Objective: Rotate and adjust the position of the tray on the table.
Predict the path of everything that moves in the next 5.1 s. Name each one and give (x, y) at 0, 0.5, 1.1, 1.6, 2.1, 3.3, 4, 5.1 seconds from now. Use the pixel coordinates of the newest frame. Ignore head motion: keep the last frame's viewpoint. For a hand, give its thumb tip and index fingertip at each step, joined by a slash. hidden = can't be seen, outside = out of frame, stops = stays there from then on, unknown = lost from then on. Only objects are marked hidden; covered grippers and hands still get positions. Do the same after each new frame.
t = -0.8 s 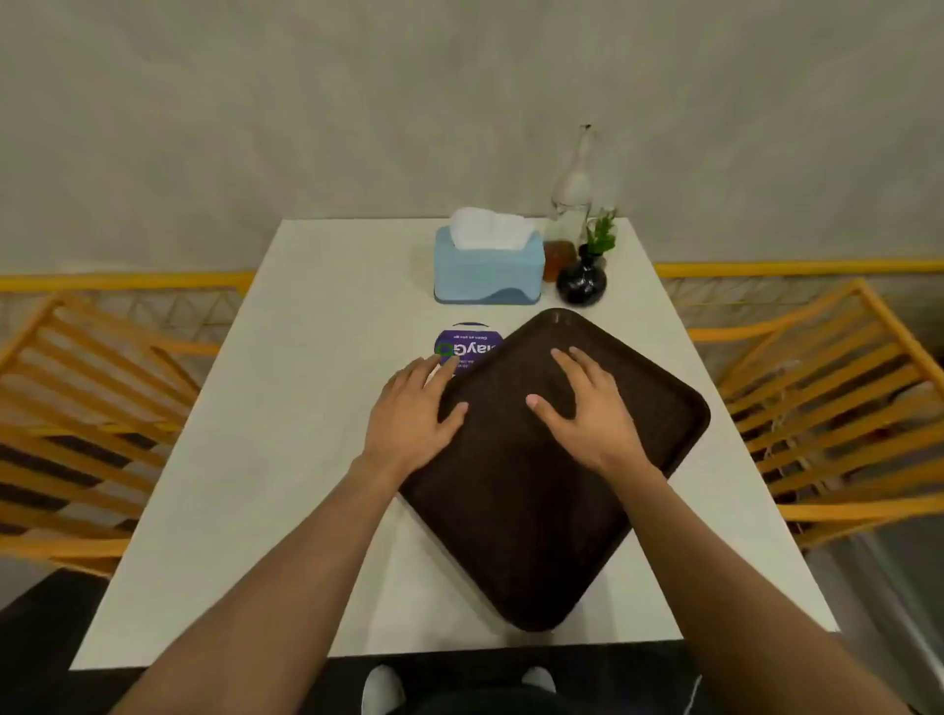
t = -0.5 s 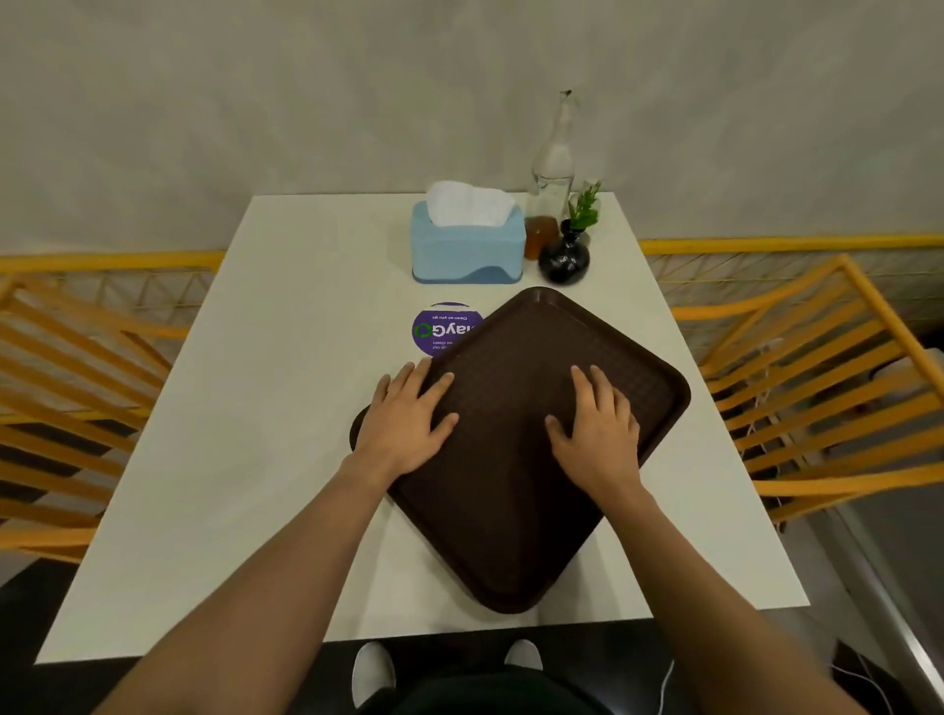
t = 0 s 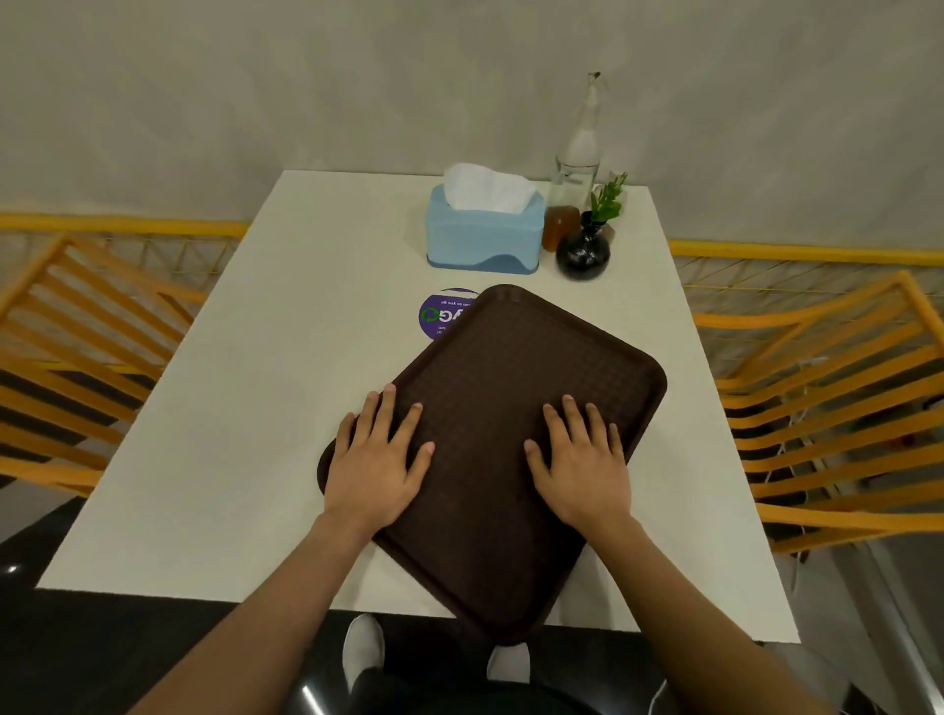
dark brown plastic tray: (494, 450) (425, 454) (403, 446) (330, 431) (304, 399) (287, 371) (291, 372) (292, 348)
left hand: (427, 440)/(414, 405) (360, 490)/(330, 455) (286, 466)/(287, 428) (215, 451)/(213, 421) (183, 417)/(183, 388) (171, 381)/(171, 349) (169, 381)/(167, 346) (184, 327)/(180, 288)
right hand: (531, 437)/(550, 406) (459, 432)/(464, 397) (523, 459)/(532, 436) (441, 435)/(455, 407) (404, 397)/(421, 371) (374, 380)/(400, 353) (370, 384)/(399, 355) (369, 353)/(406, 330)

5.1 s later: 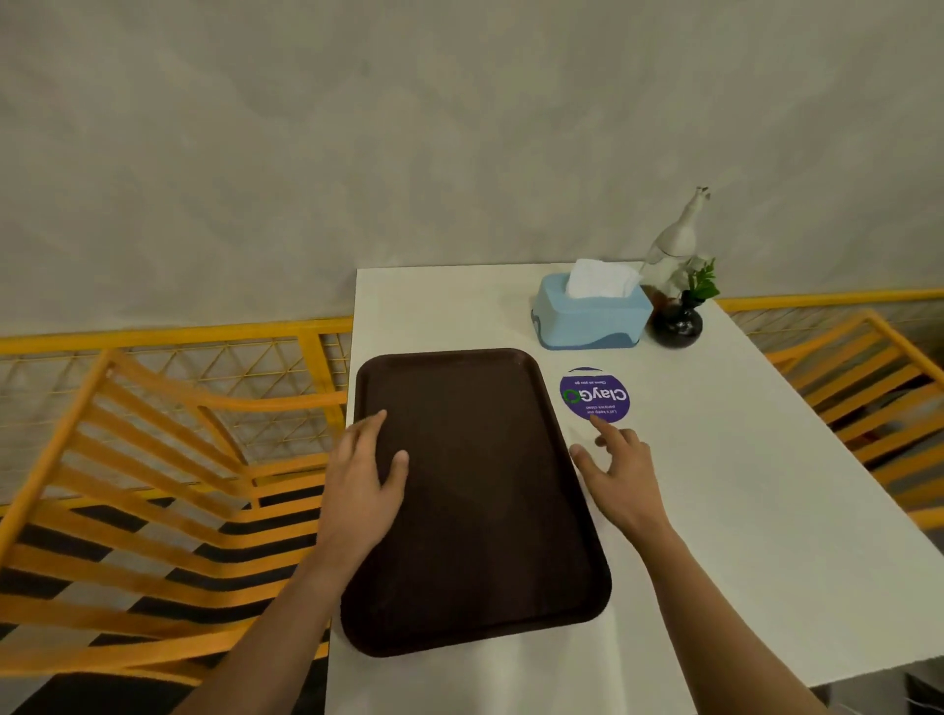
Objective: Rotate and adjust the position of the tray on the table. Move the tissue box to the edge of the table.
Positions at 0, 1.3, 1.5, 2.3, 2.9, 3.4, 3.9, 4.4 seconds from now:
light blue tissue box: (592, 311) (595, 309) (595, 307) (467, 267) (406, 292) (408, 295) (407, 273) (406, 267)
left hand: (401, 449)/(379, 409) (584, 327)/(558, 300) (584, 323)/(560, 297) (446, 283)/(420, 250) (381, 306)/(361, 276) (386, 326)/(362, 301) (382, 302)/(364, 286) (381, 296)/(363, 287)
right hand: (575, 445)/(594, 418) (620, 331)/(641, 305) (619, 330)/(640, 305) (495, 281)/(517, 255) (430, 307)/(455, 282) (431, 311)/(451, 288) (436, 300)/(444, 289) (440, 292)/(451, 281)

